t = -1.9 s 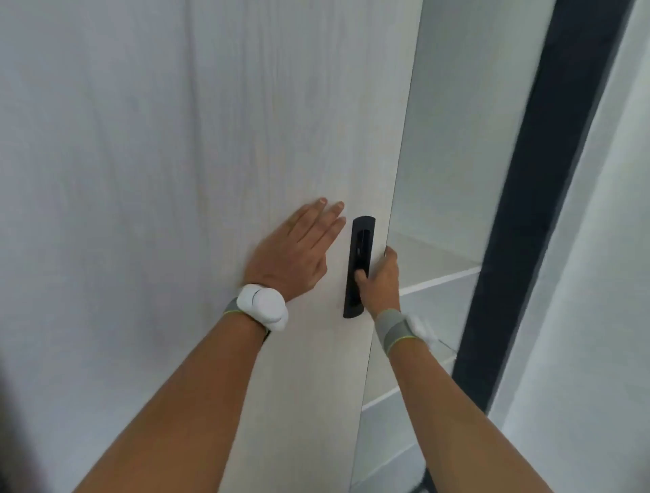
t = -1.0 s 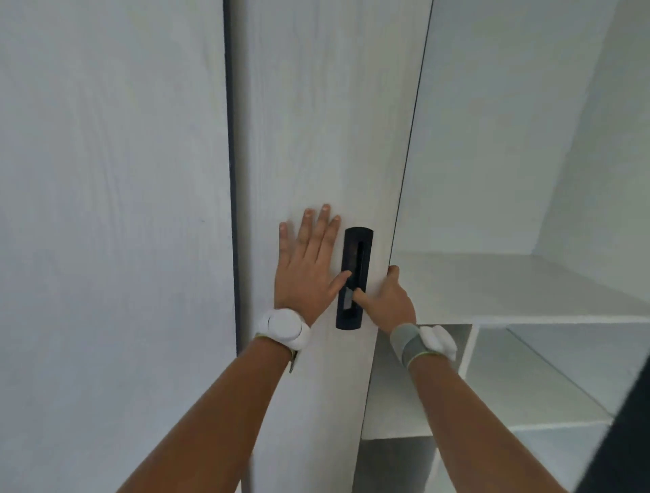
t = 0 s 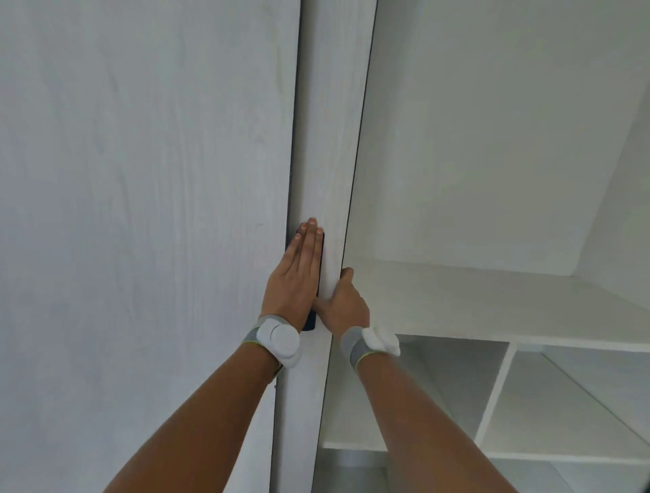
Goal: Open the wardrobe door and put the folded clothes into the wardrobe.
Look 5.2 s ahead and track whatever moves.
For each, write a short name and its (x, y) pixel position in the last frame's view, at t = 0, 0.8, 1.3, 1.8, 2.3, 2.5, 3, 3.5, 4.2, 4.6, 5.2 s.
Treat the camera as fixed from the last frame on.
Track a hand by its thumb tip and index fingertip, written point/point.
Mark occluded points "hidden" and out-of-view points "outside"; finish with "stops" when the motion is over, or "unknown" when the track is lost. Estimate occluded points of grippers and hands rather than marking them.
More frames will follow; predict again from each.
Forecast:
sliding wardrobe door with black handle: (319, 198) (328, 210) hidden hidden hidden hidden hidden hidden hidden hidden hidden
left hand: (315, 263)/(319, 225) (440, 256)/(426, 219) outside unknown
right hand: (306, 293)/(335, 282) (458, 284)/(470, 267) outside unknown

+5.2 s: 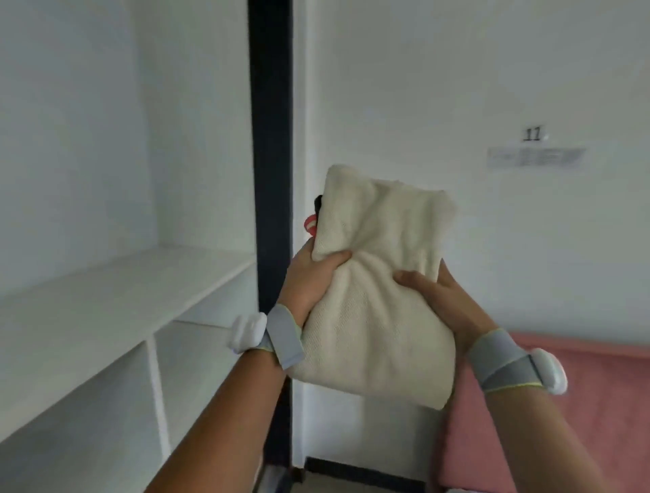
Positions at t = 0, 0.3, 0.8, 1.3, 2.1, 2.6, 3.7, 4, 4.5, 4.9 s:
folded stack of cream, striped and red clothes: (376, 287) (281, 267) (245, 255) (203, 220) (198, 252) (193, 252) (216, 233) (216, 233) (216, 233) hidden
left hand: (350, 246)/(337, 230) (272, 231)/(247, 219) (227, 236)/(216, 243) (185, 215)/(158, 211) (167, 240)/(134, 249) (154, 244)/(131, 240) (184, 221)/(179, 221) (245, 197)/(247, 198) (314, 201)/(324, 205) (440, 252)/(436, 274)
right hand: (392, 270)/(407, 240) (295, 231)/(295, 232) (251, 216)/(240, 234) (203, 197)/(197, 202) (186, 247)/(181, 239) (180, 247)/(175, 238) (212, 211)/(206, 211) (262, 197)/(256, 198) (353, 207)/(348, 205) (480, 261)/(466, 273)

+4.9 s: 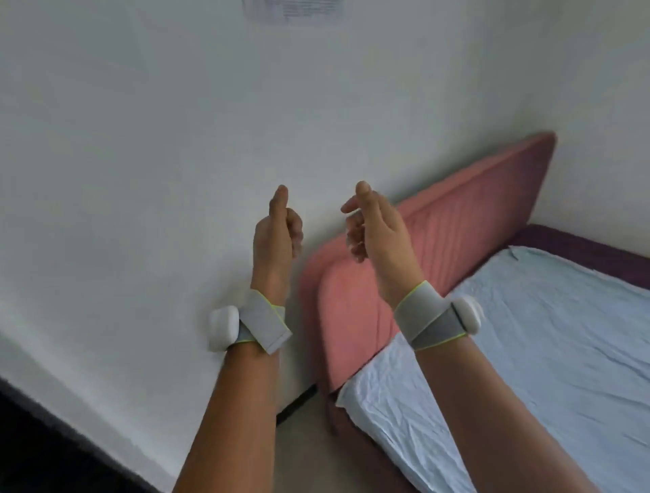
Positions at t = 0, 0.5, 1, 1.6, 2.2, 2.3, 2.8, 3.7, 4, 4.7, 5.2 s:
folded stack of navy trousers and jeans: hidden outside outside outside outside outside outside hidden hidden outside (402, 380)
left hand: (282, 188)/(294, 231) outside outside outside outside outside outside outside unknown
right hand: (358, 184)/(344, 212) outside unknown

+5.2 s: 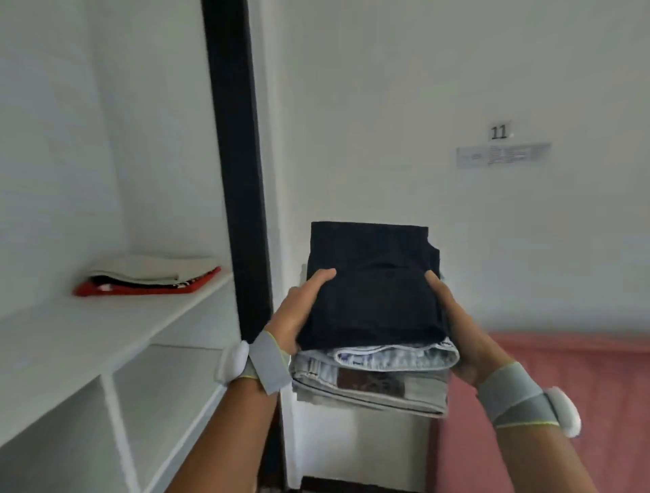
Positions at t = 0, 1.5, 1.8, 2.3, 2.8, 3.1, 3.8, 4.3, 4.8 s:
folded stack of navy trousers and jeans: (374, 310) (92, 286) (80, 300) (85, 294) (105, 279) (96, 278) (92, 278) (102, 273) (84, 281)
left hand: (342, 272)/(347, 287) (48, 271)/(8, 313) (37, 291)/(4, 335) (40, 289)/(14, 338) (63, 277)/(8, 299) (64, 280)/(26, 290) (66, 281)/(25, 291) (51, 274)/(21, 290) (117, 229)/(121, 233)
right hand: (426, 277)/(398, 283) (115, 261)/(112, 273) (102, 275)/(92, 283) (110, 278)/(96, 268) (121, 265)/(102, 266) (110, 262)/(101, 267) (108, 272)/(97, 266) (114, 265)/(113, 252) (156, 225)/(154, 224)

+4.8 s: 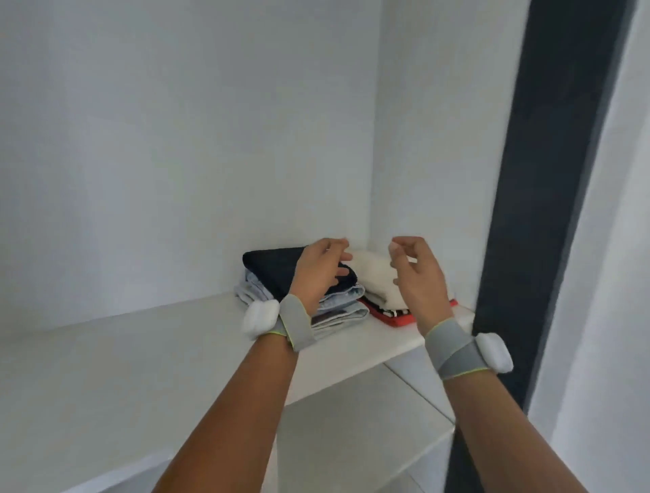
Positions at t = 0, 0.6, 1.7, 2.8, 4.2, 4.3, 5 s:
left hand: (345, 239)/(351, 244) outside unknown
right hand: (393, 243)/(392, 240) outside unknown

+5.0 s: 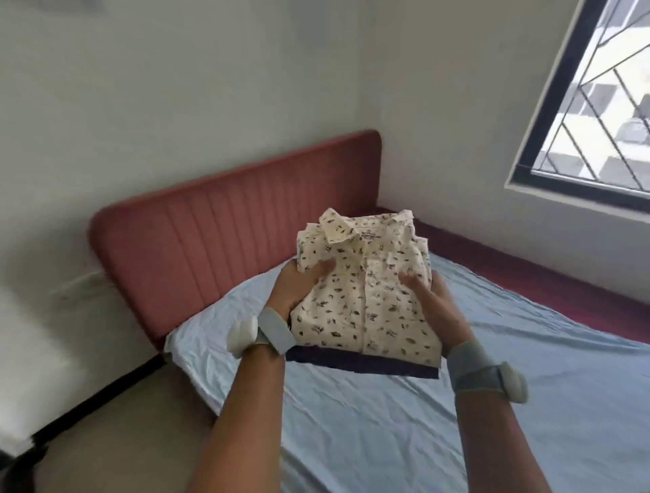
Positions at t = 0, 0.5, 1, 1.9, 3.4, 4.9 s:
folded stack of patterned and purple shirts: (364, 293) (112, 313) outside outside hidden hidden
left hand: (336, 261)/(322, 260) (58, 282)/(43, 286) outside unknown
right hand: (398, 272)/(408, 266) (155, 285)/(183, 249) outside unknown

